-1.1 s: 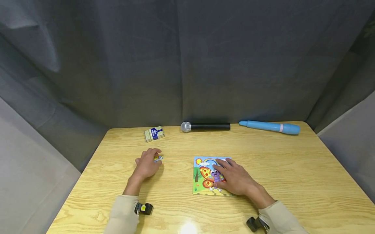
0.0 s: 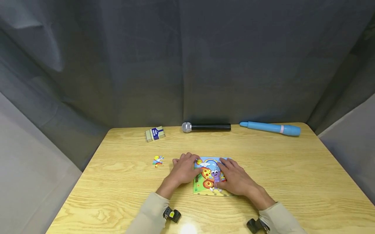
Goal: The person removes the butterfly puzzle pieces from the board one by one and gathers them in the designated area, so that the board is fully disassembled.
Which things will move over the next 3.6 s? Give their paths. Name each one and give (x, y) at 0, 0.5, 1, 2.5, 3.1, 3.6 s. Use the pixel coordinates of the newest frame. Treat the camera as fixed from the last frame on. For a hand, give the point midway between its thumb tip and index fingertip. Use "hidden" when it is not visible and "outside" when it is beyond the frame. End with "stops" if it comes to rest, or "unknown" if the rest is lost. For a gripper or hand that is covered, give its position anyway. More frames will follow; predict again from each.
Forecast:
rainbow puzzle piece: (212, 162) (212, 162) (212, 162) (213, 162) (213, 163) (202, 160)
left hand: (206, 162) (211, 164) (213, 165) (215, 162) (214, 163) (206, 159)

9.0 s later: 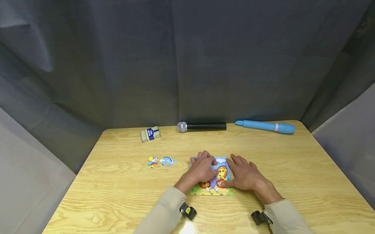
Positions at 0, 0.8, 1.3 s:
cloud puzzle piece: (221, 162) (220, 162) (213, 163)
left hand: (221, 167) (222, 162) (216, 162)

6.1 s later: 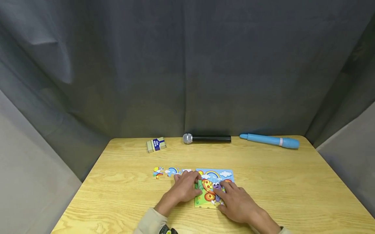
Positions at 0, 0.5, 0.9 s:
tree and wing puzzle piece: (204, 185) (204, 184) (193, 182)
left hand: (206, 184) (205, 183) (196, 181)

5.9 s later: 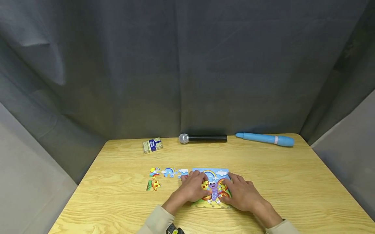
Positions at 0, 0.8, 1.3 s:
purple butterfly face puzzle piece: (213, 187) (211, 186) (203, 185)
left hand: (214, 185) (212, 183) (203, 184)

